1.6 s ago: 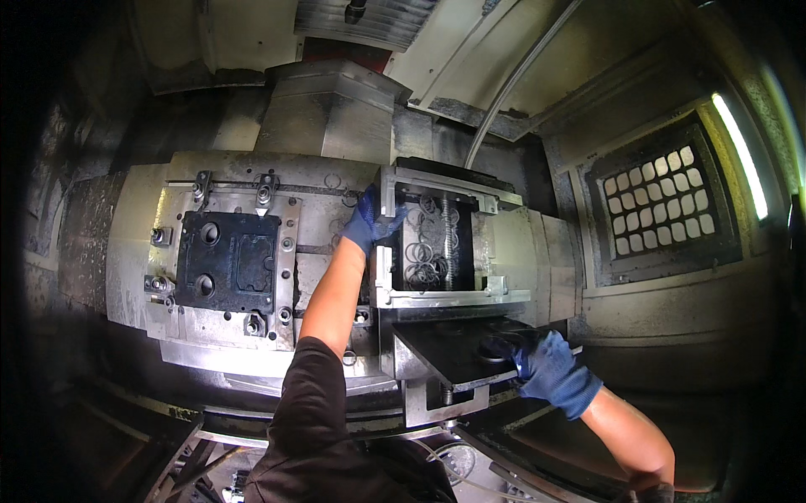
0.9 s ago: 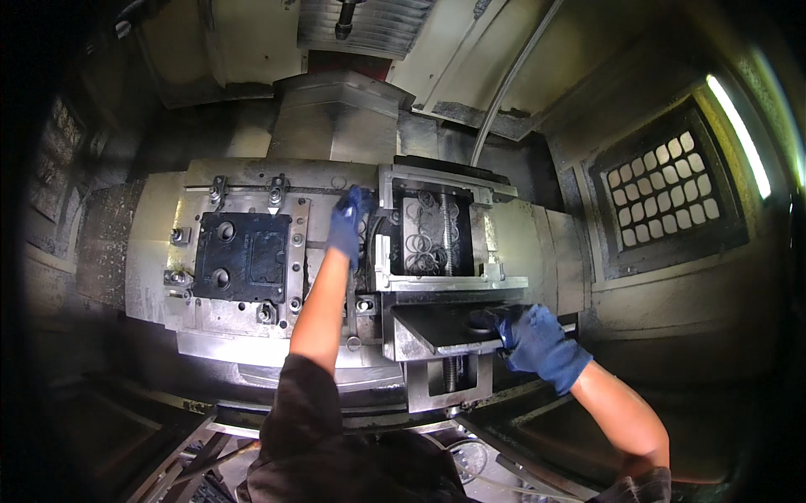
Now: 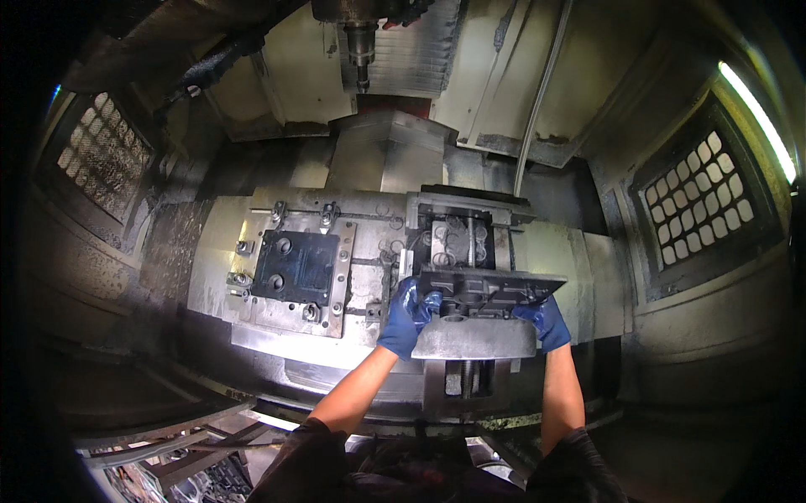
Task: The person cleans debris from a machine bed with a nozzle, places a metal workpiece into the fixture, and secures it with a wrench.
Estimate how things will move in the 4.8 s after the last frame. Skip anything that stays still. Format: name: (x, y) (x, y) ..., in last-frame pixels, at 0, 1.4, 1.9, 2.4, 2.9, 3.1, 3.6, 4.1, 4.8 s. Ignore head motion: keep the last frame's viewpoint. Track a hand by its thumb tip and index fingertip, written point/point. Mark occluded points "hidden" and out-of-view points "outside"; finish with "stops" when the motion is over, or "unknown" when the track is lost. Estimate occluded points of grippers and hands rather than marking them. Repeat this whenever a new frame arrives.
ribbed gray metal plate with two bores: (489, 293) (459, 243) (464, 241) (459, 242) (460, 236) (461, 234) (459, 246) (410, 336) outside
left hand: (428, 295)/(426, 283) (465, 274)/(463, 263) (461, 276)/(461, 259) (432, 173)/(423, 159) (422, 179)/(413, 178) (425, 178)/(416, 176) (434, 250)/(426, 255) (372, 321)/(379, 312) outside
right hand: (515, 313)/(516, 287) (505, 260)/(504, 253) (513, 256)/(527, 234) (474, 259)/(486, 230) (480, 259)/(488, 228) (479, 259)/(488, 227) (506, 242)/(507, 250) (416, 280)/(410, 276) (310, 490)/(308, 487)

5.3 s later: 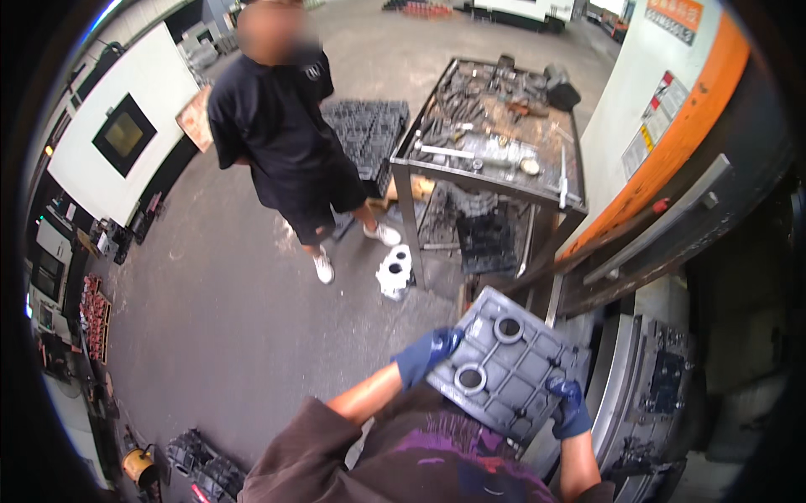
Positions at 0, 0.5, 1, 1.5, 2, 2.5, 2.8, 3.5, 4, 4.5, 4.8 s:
ribbed gray metal plate with two bores: (506, 365) (503, 341) (469, 316) (364, 264) (394, 261) (391, 268) (391, 268) (391, 268) (391, 268) hidden hidden
ribbed dark metal plate with two bores: (486, 240) (486, 240) (486, 240) (486, 240) (486, 240) (486, 240) (486, 240) (485, 242) (470, 254) (581, 406) (595, 464)
left hand: (462, 339)/(467, 338) (342, 368)/(348, 375) (305, 359)/(308, 362) (286, 367)/(295, 378) (288, 361)/(295, 374) (299, 338)/(302, 352) (301, 297)/(303, 311) (313, 268)/(311, 276) (388, 249)/(396, 267) (576, 345)/(581, 353) (610, 416)/(620, 414)
right hand: (554, 385)/(550, 378) (527, 353)/(525, 349) (483, 335)/(482, 332) (370, 292)/(378, 285) (398, 283)/(401, 282) (411, 311)/(412, 309) (480, 295)/(480, 293) (478, 252)/(475, 253) (459, 280)/(461, 276) (525, 455)/(529, 449) (535, 492)/(542, 487)

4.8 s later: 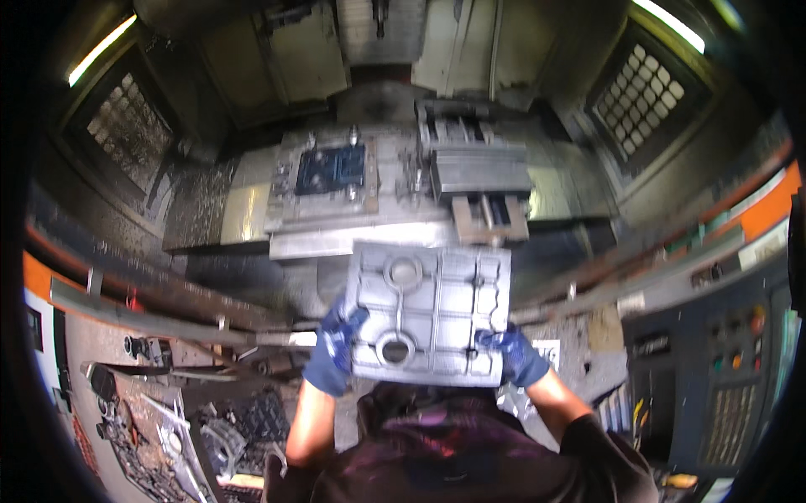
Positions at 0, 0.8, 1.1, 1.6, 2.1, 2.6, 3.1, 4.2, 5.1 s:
ribbed dark metal plate with two bores: (428, 313) (470, 119) (462, 112) (458, 129) (456, 115) stops
left hand: (364, 315)/(360, 290) (470, 141)/(461, 122) (464, 131)/(458, 121) (467, 142)/(463, 133) (443, 107)/(440, 103) (419, 95)/(409, 94) (418, 97)/(409, 97) (424, 140)/(409, 136) (422, 131)/(411, 127)
right hand: (481, 343)/(473, 332) (509, 128)/(502, 125) (499, 115)/(494, 114) (498, 141)/(496, 143) (472, 132)/(473, 112) (471, 132)/(470, 110) (470, 131)/(471, 108) (468, 89)/(477, 76) (471, 119)/(474, 97)

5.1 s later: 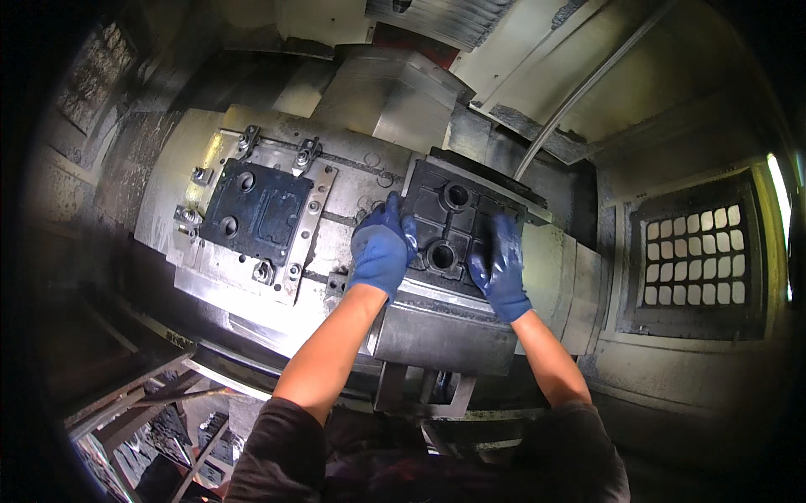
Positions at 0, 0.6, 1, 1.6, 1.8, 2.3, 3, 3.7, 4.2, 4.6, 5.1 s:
left hand: (403, 216)/(390, 195) (406, 215)/(390, 199) (403, 216)/(386, 200) (409, 238)/(389, 229) (392, 197)/(391, 188) (396, 179)/(404, 173) (393, 191)/(391, 175) (406, 193)/(405, 174) (404, 181)/(409, 171) (399, 195)/(398, 175) (414, 244)/(395, 227)
right hand: (489, 240)/(515, 208) (482, 250)/(506, 215) (484, 246)/(517, 216) (481, 257)/(509, 231) (487, 254)/(513, 232) (486, 256)/(512, 232) (484, 254)/(511, 232) (489, 256)/(512, 232) (493, 256)/(512, 232) (495, 250)/(512, 228) (493, 247)/(511, 230)

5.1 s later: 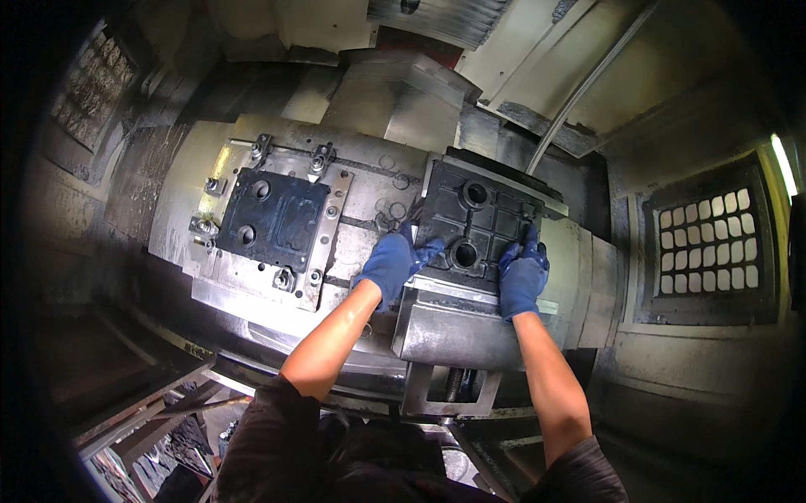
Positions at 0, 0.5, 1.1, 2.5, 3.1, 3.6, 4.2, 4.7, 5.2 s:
left hand: (438, 244)/(418, 228) (425, 187)/(430, 170) (430, 191)/(429, 175) (424, 183)/(427, 171) (427, 183)/(425, 170) (458, 134)/(442, 127) (458, 130)/(445, 127) (435, 216)/(440, 189) (430, 229)/(437, 193)
right hand: (515, 245)/(532, 227) (515, 247)/(536, 227) (518, 248)/(534, 229) (515, 250)/(535, 221) (518, 248)/(535, 220) (521, 245)/(542, 215) (506, 257)/(527, 222) (557, 158)/(578, 140) (535, 148)/(557, 129)

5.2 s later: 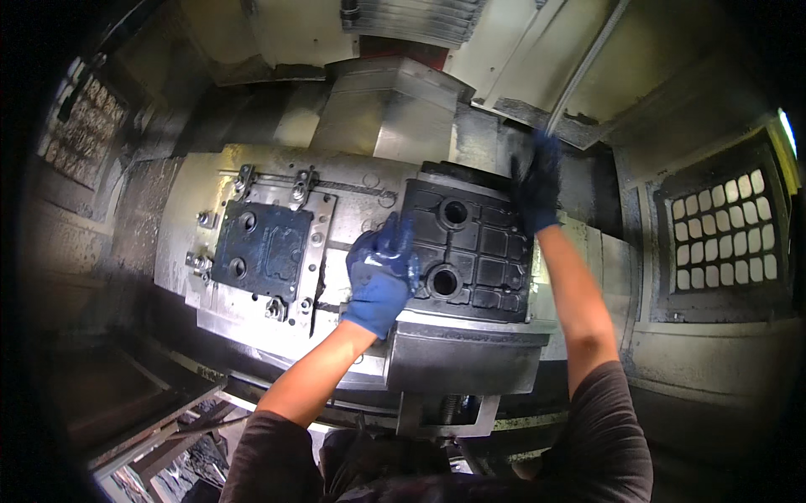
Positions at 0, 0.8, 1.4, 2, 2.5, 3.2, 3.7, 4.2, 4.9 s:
long steel wrench: hidden hidden hidden hidden (343, 334) (423, 500) (488, 470) (486, 458) (494, 460)
left hand: (409, 255)/(411, 216) (432, 137)/(423, 129) (436, 139)/(423, 128) (397, 278)/(392, 262) (353, 327)/(366, 330) (288, 422)/(324, 422) (275, 426)/(285, 431) (281, 432)/(286, 427) (272, 419)/(281, 416)
right hand: (525, 151)/(547, 127) (501, 273)/(522, 232) (495, 274)/(514, 233) (512, 279)/(541, 262) (444, 441)/(468, 419) (463, 479)/(476, 472) (497, 449)/(505, 446) (491, 441)/(497, 437) (511, 442)/(513, 439)

